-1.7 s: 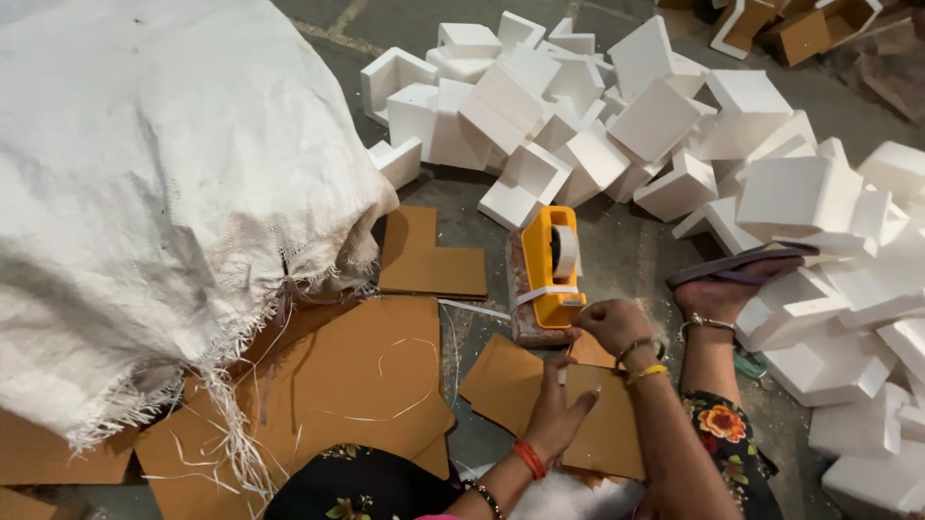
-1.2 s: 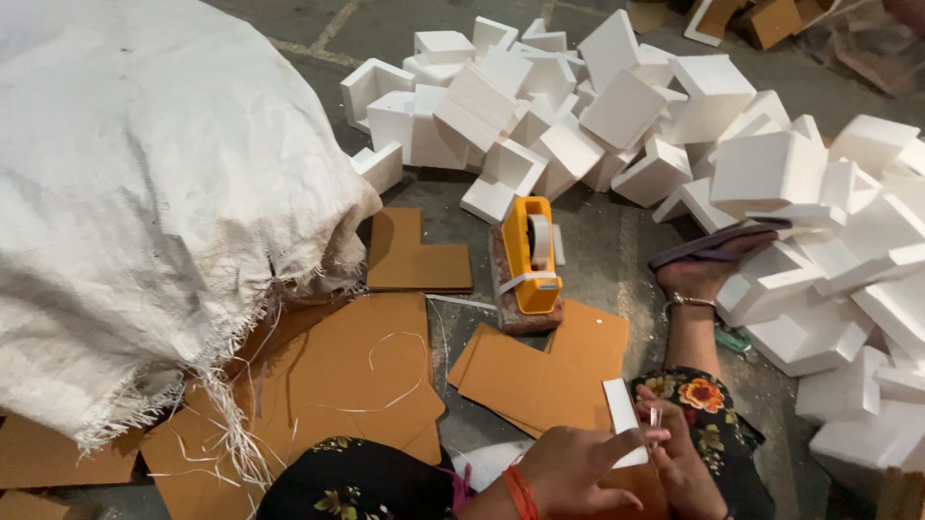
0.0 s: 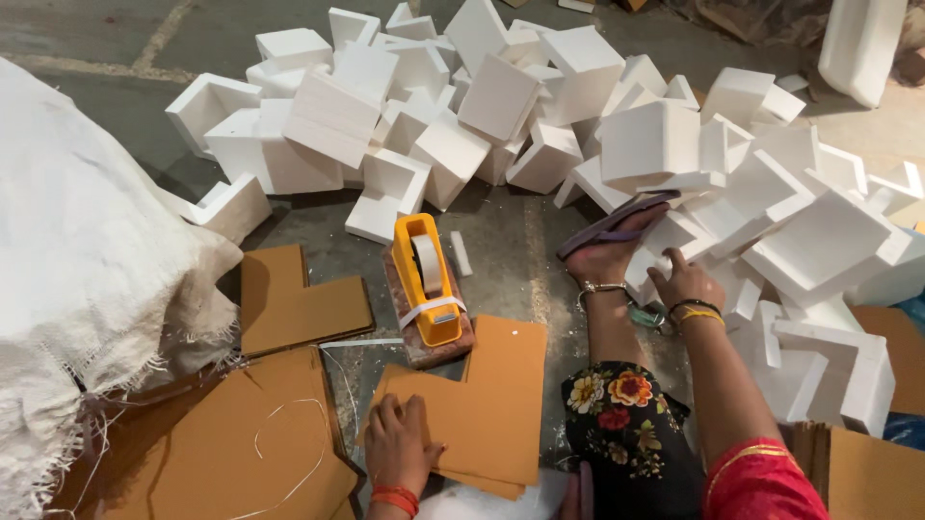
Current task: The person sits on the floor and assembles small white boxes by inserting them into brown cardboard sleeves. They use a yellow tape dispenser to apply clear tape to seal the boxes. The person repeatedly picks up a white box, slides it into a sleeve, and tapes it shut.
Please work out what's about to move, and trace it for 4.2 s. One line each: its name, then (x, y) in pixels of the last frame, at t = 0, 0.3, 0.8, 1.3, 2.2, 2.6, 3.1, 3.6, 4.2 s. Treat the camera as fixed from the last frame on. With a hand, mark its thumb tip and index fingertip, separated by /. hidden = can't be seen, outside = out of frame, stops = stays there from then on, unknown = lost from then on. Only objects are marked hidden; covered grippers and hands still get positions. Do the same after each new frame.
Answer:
white foam corner piece: (673, 246) (672, 245) (654, 278) (502, 434) (483, 450) (464, 490) (488, 437) (474, 375) (491, 419)
L-shaped brown cardboard sheet: (292, 308) (292, 308) (292, 308) (292, 308) (292, 308) (289, 307) (284, 334) (456, 433) (485, 447)
L-shaped brown cardboard sheet: (480, 412) (486, 415) (482, 412) (443, 412) (393, 407) stops
left hand: (440, 447)/(416, 394) (433, 448)/(417, 394) (429, 442)/(409, 402) (416, 412)/(397, 378) (467, 428)/(460, 385) (478, 415)/(468, 394) (472, 421)/(471, 382) (434, 400)/(444, 398) (461, 404)/(454, 369)
right hand: (649, 271)/(667, 253) (649, 269)/(669, 257) (704, 313)/(711, 298) (557, 417)/(523, 391) (334, 360)/(315, 340) (349, 334)/(323, 302) (369, 380)/(344, 318) (468, 516)/(425, 461) (496, 496)/(473, 436)

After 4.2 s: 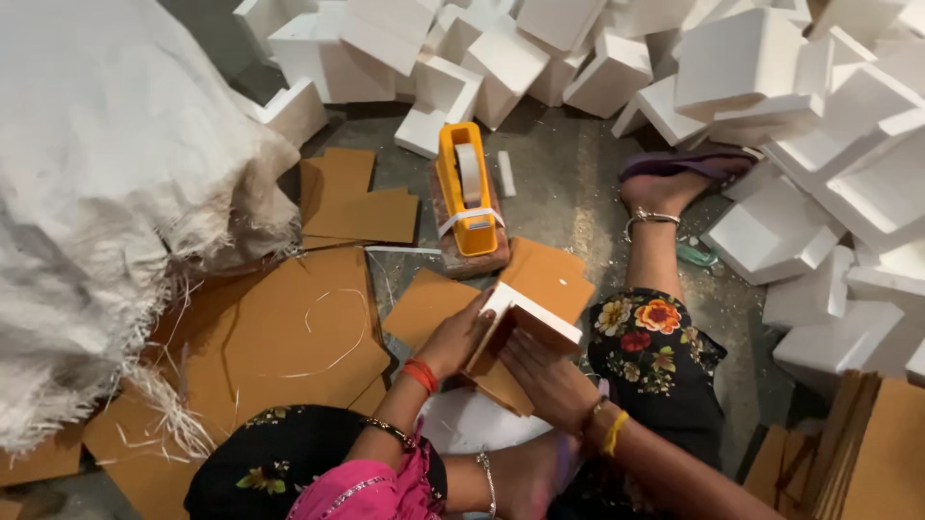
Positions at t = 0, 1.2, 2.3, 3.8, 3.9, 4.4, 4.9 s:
white foam corner piece: (523, 329) (487, 345) (470, 318) (466, 313) (466, 315) (476, 310) (473, 311)
L-shaped brown cardboard sheet: (515, 354) (500, 371) (481, 347) (465, 345) (469, 347) stops
L-shaped brown cardboard sheet: (445, 311) (445, 311) (495, 322) (472, 329) (476, 331) (486, 328) (484, 328)
left hand: (495, 311)/(494, 282) (491, 345)/(445, 291) (451, 321)/(463, 284) (469, 306)/(468, 279) (470, 308)/(469, 282) (474, 307)/(471, 279) (469, 308)/(478, 277)
right hand: (522, 400)/(506, 345) (527, 300)/(515, 316) (494, 318)/(493, 268) (511, 267)/(498, 256) (491, 217)/(489, 215) (501, 303)/(508, 316) (489, 243)/(486, 245)

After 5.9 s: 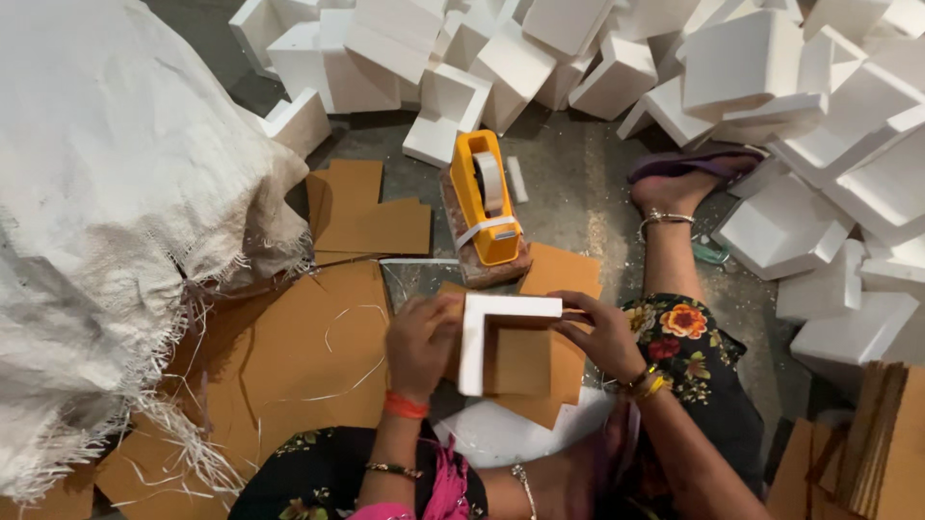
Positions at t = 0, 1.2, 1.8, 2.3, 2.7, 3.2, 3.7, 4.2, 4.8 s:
white foam corner piece: (503, 335) (512, 326) (546, 360) (549, 383) (516, 349) (538, 338) (536, 338) (532, 342) (558, 383)
L-shaped brown cardboard sheet: (517, 358) (525, 356) (542, 391) (536, 396) hidden hidden hidden hidden hidden
L-shaped brown cardboard sheet: (454, 329) hidden (534, 330) (605, 398) (532, 349) (550, 335) (548, 339) (548, 348) (569, 412)
left hand: (464, 316)/(457, 295) (515, 319)/(512, 289) (523, 373)/(550, 351) (517, 353)/(495, 317) (490, 324)/(480, 297) (514, 310)/(507, 292) (540, 325)/(514, 292) (540, 339)/(509, 291) (563, 412)/(574, 342)
right hand: (558, 326)/(555, 300) (524, 315)/(532, 270) (551, 318)/(548, 310) (616, 352)/(597, 329) (505, 209)/(509, 207) (546, 327)/(569, 285) (519, 256)/(526, 256) (525, 269)/(523, 283) (596, 345)/(579, 317)

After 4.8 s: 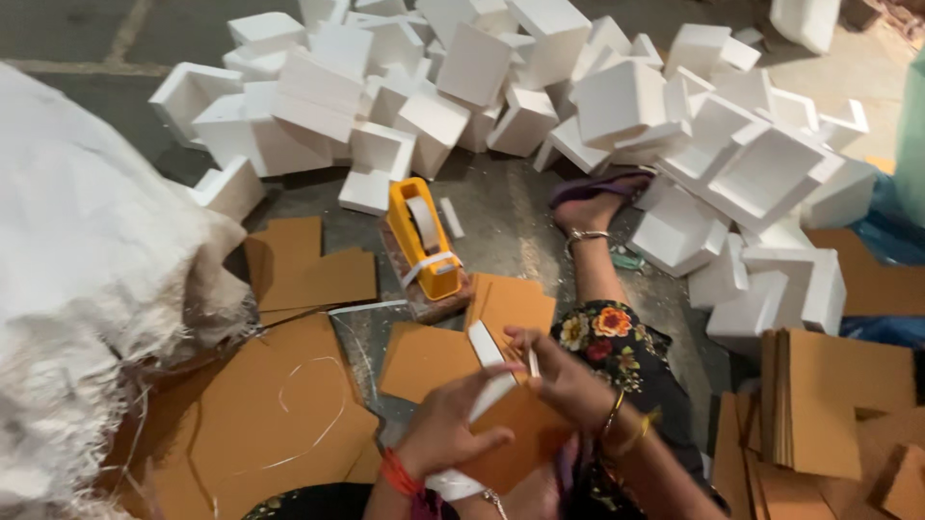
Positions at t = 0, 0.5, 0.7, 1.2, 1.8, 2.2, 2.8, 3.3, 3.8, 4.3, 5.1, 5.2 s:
white foam corner piece: (503, 404) (590, 298) hidden hidden hidden hidden hidden hidden hidden hidden hidden hidden
L-shaped brown cardboard sheet: (517, 430) (589, 303) hidden hidden hidden hidden hidden hidden hidden hidden hidden hidden
white foam corner piece: (773, 176) (773, 176) (773, 176) (822, 155) (477, 369) (471, 386) (472, 384) (464, 334) (473, 369) (471, 388) (443, 349) (434, 346)
L-shaped brown cardboard sheet: (308, 274) (308, 274) (308, 274) (308, 274) (308, 274) (308, 274) (307, 307) (474, 362) (483, 402) (493, 427) (461, 380) (461, 375)
L-shaped brown cardboard sheet: (455, 354) (455, 354) (459, 368) (470, 367) (437, 345) (519, 313) (519, 313) (519, 313) (519, 313) (519, 313) (472, 360) (467, 354)
left hand: (510, 431)/(510, 362) (457, 428)/(452, 379) (409, 397)/(401, 369) (426, 398)/(401, 353) (406, 364)/(385, 337) (473, 369)/(458, 331) (461, 380)/(455, 338) (442, 378)/(438, 352) (453, 368)/(445, 339) (451, 398)/(426, 355) (439, 338)/(428, 319) (432, 335)/(423, 318)
right hand: (532, 362)/(514, 339) (624, 203)/(616, 189) (827, 45)/(882, 15) (869, 196)/(888, 196) (523, 366)/(509, 335) (416, 332)/(402, 311) (397, 334)/(350, 277) (485, 417)/(456, 372) (493, 425)/(470, 395) (579, 321)/(568, 322) (466, 298)/(453, 309) (454, 260)/(449, 265)

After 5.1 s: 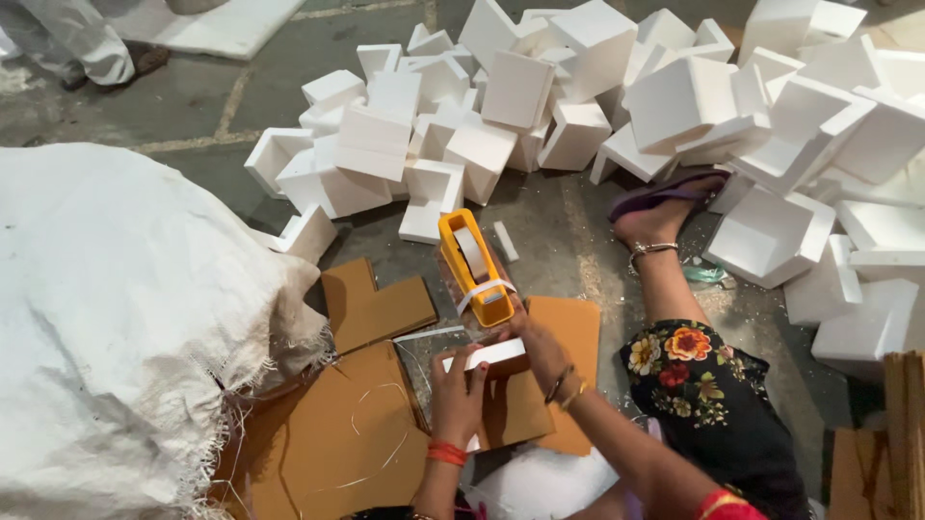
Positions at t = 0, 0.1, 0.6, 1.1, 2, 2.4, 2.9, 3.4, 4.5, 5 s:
white foam corner piece: (494, 373) (483, 371) (477, 365) (483, 371) (490, 365) (502, 368) (500, 365) (500, 363) (492, 372) (490, 371)
L-shaped brown cardboard sheet: (513, 404) (509, 401) (503, 398) (506, 401) (499, 389) (524, 402) (515, 397) (516, 394) (502, 391) (504, 403)
L-shaped brown cardboard sheet: (517, 387) (507, 383) (490, 381) (495, 385) (561, 407) (538, 384) (519, 380) (510, 378) (562, 408) (500, 386)
left hand: (486, 363)/(477, 344) (479, 360)/(471, 343) (476, 358)/(466, 342) (470, 381)/(470, 343) (453, 426)/(441, 392) (503, 355)/(480, 322) (509, 358)/(503, 328) (500, 355)/(499, 329) (432, 396)/(431, 376) (490, 361)/(490, 335)
right hand: (519, 320)/(507, 331) (503, 283)/(500, 287) (524, 352)/(535, 371) (495, 306)/(496, 311) (547, 353)/(546, 330) (535, 343)/(527, 325) (494, 296)/(503, 311) (502, 347)/(501, 322) (541, 363)/(539, 340) (475, 275)/(480, 272)

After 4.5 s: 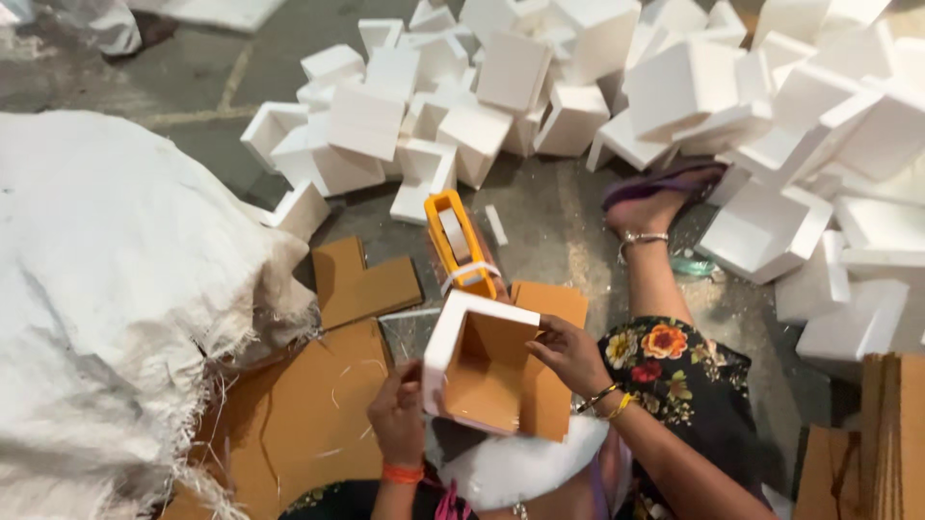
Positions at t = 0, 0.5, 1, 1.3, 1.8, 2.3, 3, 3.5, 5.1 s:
white foam corner piece: (477, 354) (474, 353) (490, 344) (484, 346) (535, 400) (517, 378) (514, 359) (515, 362) hidden
L-shaped brown cardboard sheet: (487, 373) (486, 386) (506, 382) (494, 383) hidden hidden hidden hidden hidden
L-shaped brown cardboard sheet: (542, 393) (489, 367) (505, 365) (493, 366) (527, 374) (534, 385) (528, 358) (532, 365) hidden
left hand: (413, 377)/(414, 357) (474, 344)/(474, 317) (477, 342)/(461, 313) (479, 347)/(470, 318) (513, 427)/(521, 402) (498, 361)/(475, 325) (509, 341)/(490, 321) (517, 353)/(489, 321) (660, 383)/(653, 364)
right hand: (528, 346)/(528, 322) (464, 256)/(471, 253) (508, 348)/(527, 347) (483, 286)/(484, 291) (560, 343)/(553, 330) (549, 338)/(553, 328) (510, 351)/(546, 302) (496, 273)/(501, 276) (816, 296)/(828, 298)

